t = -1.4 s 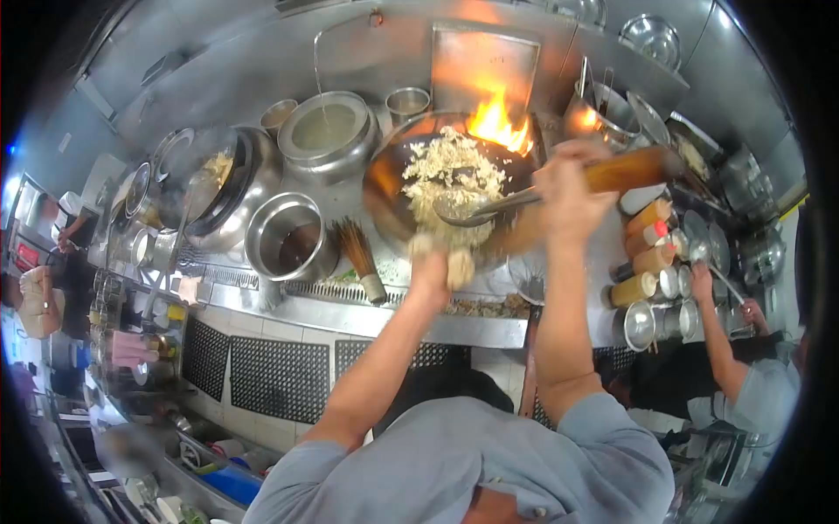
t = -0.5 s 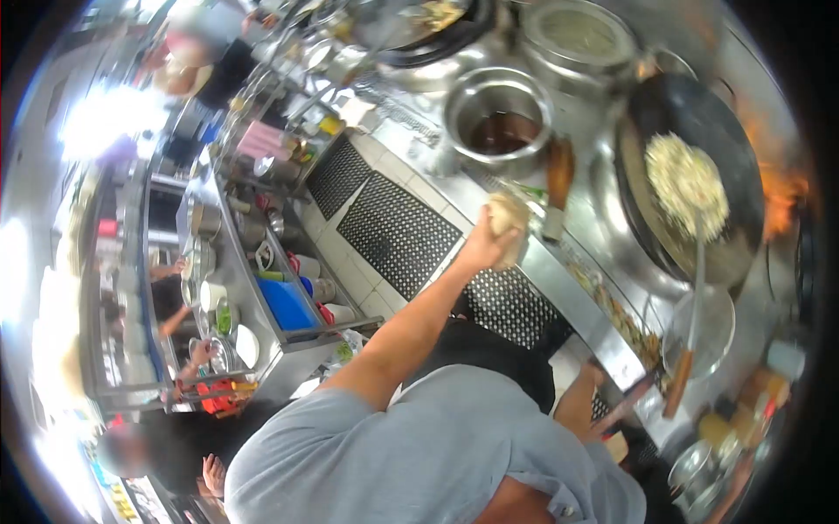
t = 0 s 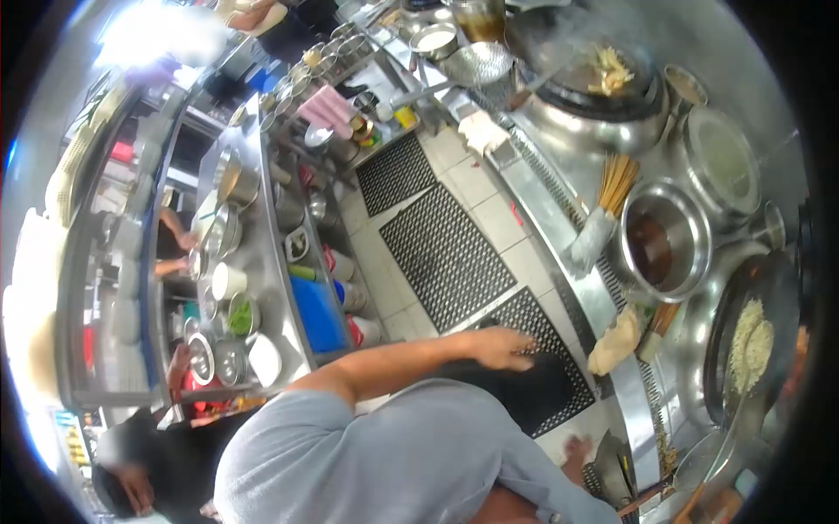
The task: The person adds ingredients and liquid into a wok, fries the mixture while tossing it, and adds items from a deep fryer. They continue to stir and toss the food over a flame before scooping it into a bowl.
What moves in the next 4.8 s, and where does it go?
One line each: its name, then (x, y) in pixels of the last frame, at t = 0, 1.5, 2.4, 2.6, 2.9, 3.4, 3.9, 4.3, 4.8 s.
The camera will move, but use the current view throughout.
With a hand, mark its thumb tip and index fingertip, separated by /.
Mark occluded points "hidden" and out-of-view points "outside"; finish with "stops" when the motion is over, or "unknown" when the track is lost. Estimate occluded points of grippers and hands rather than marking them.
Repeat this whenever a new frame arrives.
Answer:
left hand: (527, 366)/(533, 348) (381, 20)/(380, 7) (377, 17)/(377, 4) (373, 11)/outside (371, 9)/outside outside outside outside outside
right hand: (589, 436)/(580, 433) outside outside outside outside outside outside outside outside

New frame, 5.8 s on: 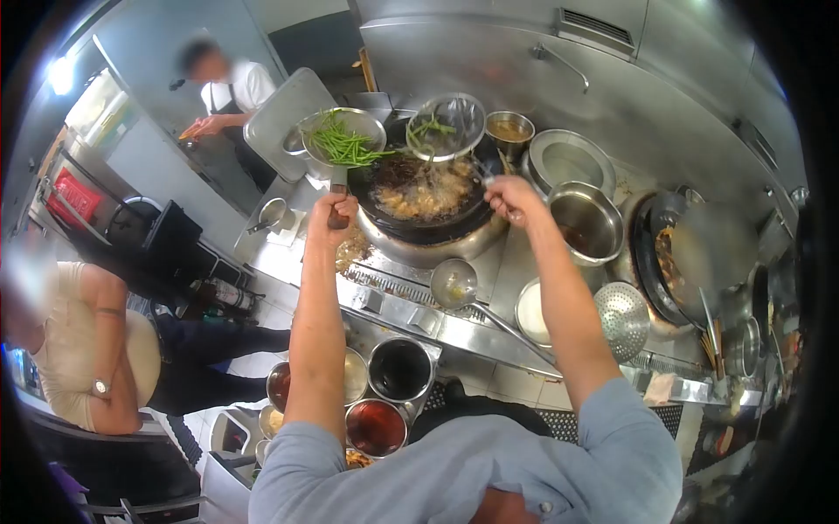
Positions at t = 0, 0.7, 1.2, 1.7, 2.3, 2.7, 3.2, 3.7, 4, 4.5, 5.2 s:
large strainer with wooden handle: (341, 139) (380, 138) (339, 123) (334, 132) (335, 141) (318, 148) (316, 152) (321, 148) (320, 159) (359, 167) (335, 120)
mesh skimmer with wire handle: (446, 127) (453, 122) (435, 130) (406, 148) (402, 168) (389, 165) (413, 192) (409, 177) (409, 179) (410, 111) (402, 173)
bunch of green beans: (342, 144) (380, 145) (341, 128) (335, 138) (335, 146) (320, 154) (319, 158) (324, 156) (326, 169) (360, 174) (335, 127)
left hand: (342, 195)/(346, 195) (364, 198)/(371, 197) (328, 187)/(341, 183) (323, 200)/(340, 193) (320, 210)/(336, 204) (315, 217)/(324, 215) (310, 224)/(323, 219) (307, 223)/(319, 218) (309, 231)/(319, 228) (356, 224)/(355, 225) (319, 188)/(334, 185)
right hand: (488, 184)/(488, 191) (512, 199)/(503, 185) (486, 200)/(477, 194) (471, 217)/(463, 208) (466, 238)/(457, 229) (460, 240)/(452, 235) (470, 241)/(471, 250) (443, 234)/(439, 238) (441, 230)/(439, 235) (472, 205)/(464, 199) (456, 248)/(448, 241)

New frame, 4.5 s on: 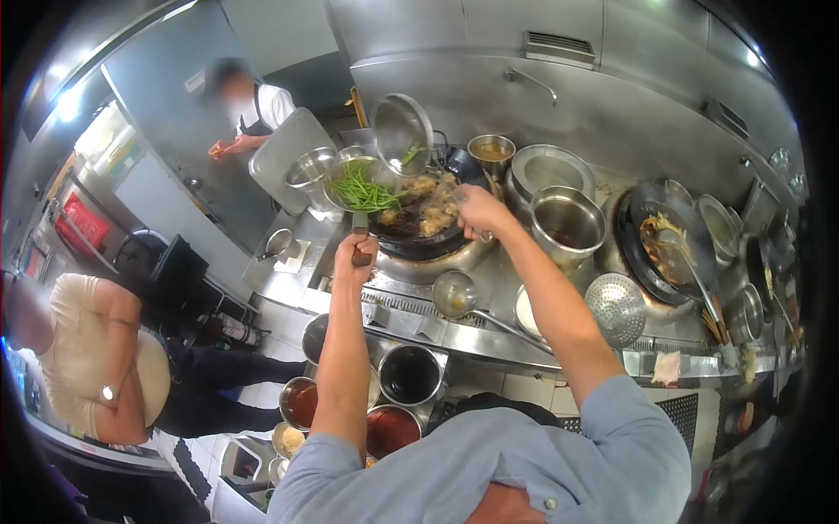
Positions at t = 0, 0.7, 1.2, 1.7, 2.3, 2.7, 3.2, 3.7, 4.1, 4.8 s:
large strainer with wooden handle: (362, 185) (341, 143) (334, 154) (325, 155) (321, 159) (323, 162) (324, 167) (321, 174) (330, 188) (363, 172)
mesh skimmer with wire handle: (402, 134) (399, 189) (422, 170) (396, 162) (406, 158) (407, 164) (404, 168) (402, 204) (420, 168) (440, 159)
bunch of green beans: (363, 191) (342, 149) (336, 158) (327, 160) (323, 165) (325, 168) (326, 173) (323, 180) (332, 194) (366, 179)
left hand: (362, 235)/(361, 236) (330, 201)/(342, 198) (326, 209)/(338, 207) (319, 213)/(330, 210) (316, 222)/(326, 218) (317, 226)/(332, 218) (319, 229)/(330, 224) (314, 235)/(321, 233) (333, 242)/(335, 242) (356, 235)/(368, 230)
right hand: (462, 208)/(454, 205) (452, 250)/(444, 245) (458, 233)/(454, 226) (431, 218)/(431, 223) (436, 213)/(432, 217) (440, 214)/(435, 218) (443, 216)/(439, 220) (456, 240)/(460, 246) (469, 209)/(471, 215) (517, 219)/(507, 213)

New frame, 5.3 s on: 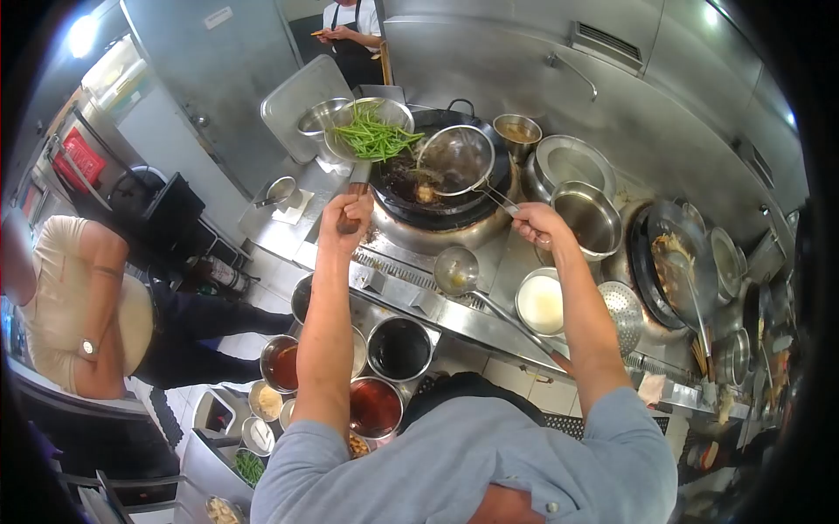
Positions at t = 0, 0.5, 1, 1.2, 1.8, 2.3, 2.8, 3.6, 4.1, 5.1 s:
large strainer with wooden handle: (370, 130) (374, 147) (355, 133) (350, 133) (357, 124) (363, 112) (370, 119) (609, 194) (608, 201) (614, 204)
mesh skimmer with wire handle: (455, 160) (457, 98) (490, 110) (482, 142) (466, 171) (441, 159) (439, 143) (598, 228) stops
bunch of green beans: (374, 136) (376, 153) (357, 140) (355, 139) (361, 131) (366, 119) (375, 126) (609, 202) (609, 210) (617, 208)
batch of fried meat pieces: (439, 177) (439, 177) (439, 177) (439, 177) (438, 160) (438, 147) (449, 137) (612, 239) (608, 229) (608, 229)
left hand: (352, 196)/(362, 191) (362, 206)/(364, 205) (338, 204)/(349, 202) (334, 205)/(342, 205) (339, 200)/(347, 200) (340, 192)/(349, 191) (346, 200)/(361, 194) (569, 279)/(582, 272) (565, 282)/(578, 292) (668, 451)/(663, 447)
right hand: (516, 215)/(513, 215) (519, 184)/(512, 183) (531, 181)/(528, 180) (537, 187)/(532, 190) (525, 197)/(529, 204) (483, 193)/(483, 194) (487, 189)/(489, 192) (632, 318)/(621, 312) (656, 417)/(642, 410) (696, 434)/(692, 429)

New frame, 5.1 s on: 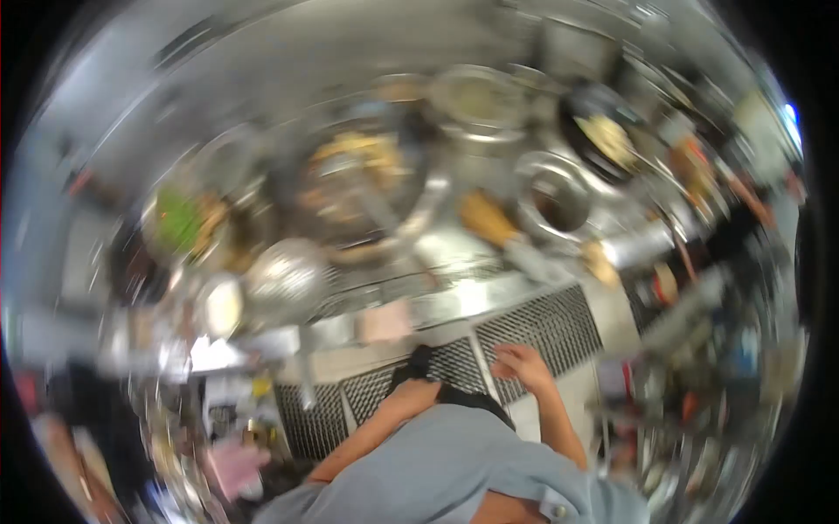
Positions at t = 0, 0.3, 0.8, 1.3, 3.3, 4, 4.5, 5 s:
black wok with loop handles: (603, 131) (603, 131) (603, 131) (603, 131) (623, 147) (622, 141) (636, 156) (631, 151)
long metal ladle with wooden handle: (653, 165) (653, 165) (653, 165) (649, 129) (654, 129) (663, 113) (649, 119) (657, 107)
beige cloth pad: (599, 261) (599, 261) (599, 261) (598, 252) (656, 185) (654, 186) (670, 196) (665, 213)
left hand: (439, 404)/(436, 396) (603, 337)/(605, 334) (638, 271)/(631, 272) (609, 259)/(590, 255) (654, 180)/(657, 181) (653, 181)/(656, 181) (668, 184)/(669, 184) (664, 206)/(666, 205)
right hand: (504, 355)/(497, 347) (607, 310)/(602, 301) (693, 212)/(692, 207) (686, 124)/(684, 120) (701, 108)/(700, 111) (712, 100)/(711, 101) (695, 95)/(696, 100) (701, 91)/(703, 94)

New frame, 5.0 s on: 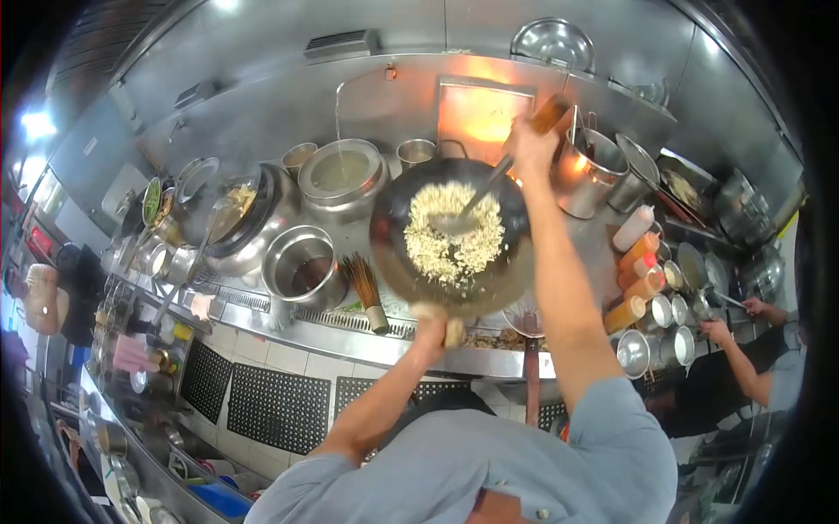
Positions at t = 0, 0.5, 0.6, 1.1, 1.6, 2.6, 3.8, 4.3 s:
black wok with loop handles: (452, 237) (440, 233) (441, 219) (435, 231) (428, 248) (429, 233) (443, 207) (451, 207)
long metal ladle with wooden handle: (498, 173) (539, 162) (551, 157) (485, 189) (477, 173) (476, 197) (480, 163) (502, 162)
beige cloth pad: (439, 324) (432, 316) (429, 284) (441, 289) (440, 321) (433, 281) (429, 273) (432, 273)
egg fried rice: (454, 233) (441, 216) (442, 217) (427, 242) (432, 238) (425, 246) (447, 210) (452, 214)
left hand: (448, 314)/(450, 314) (435, 295)/(437, 293) (435, 276)/(438, 274) (443, 279)/(448, 276) (449, 305)/(444, 300) (444, 277)/(442, 274) (437, 266)/(443, 267) (439, 267)/(444, 266)
right hand: (517, 118)/(520, 124) (575, 99)/(581, 97) (586, 111)/(590, 109) (496, 128)/(500, 127) (503, 108)/(507, 105) (489, 126)/(491, 127) (490, 115)/(495, 114) (523, 130)/(526, 129)

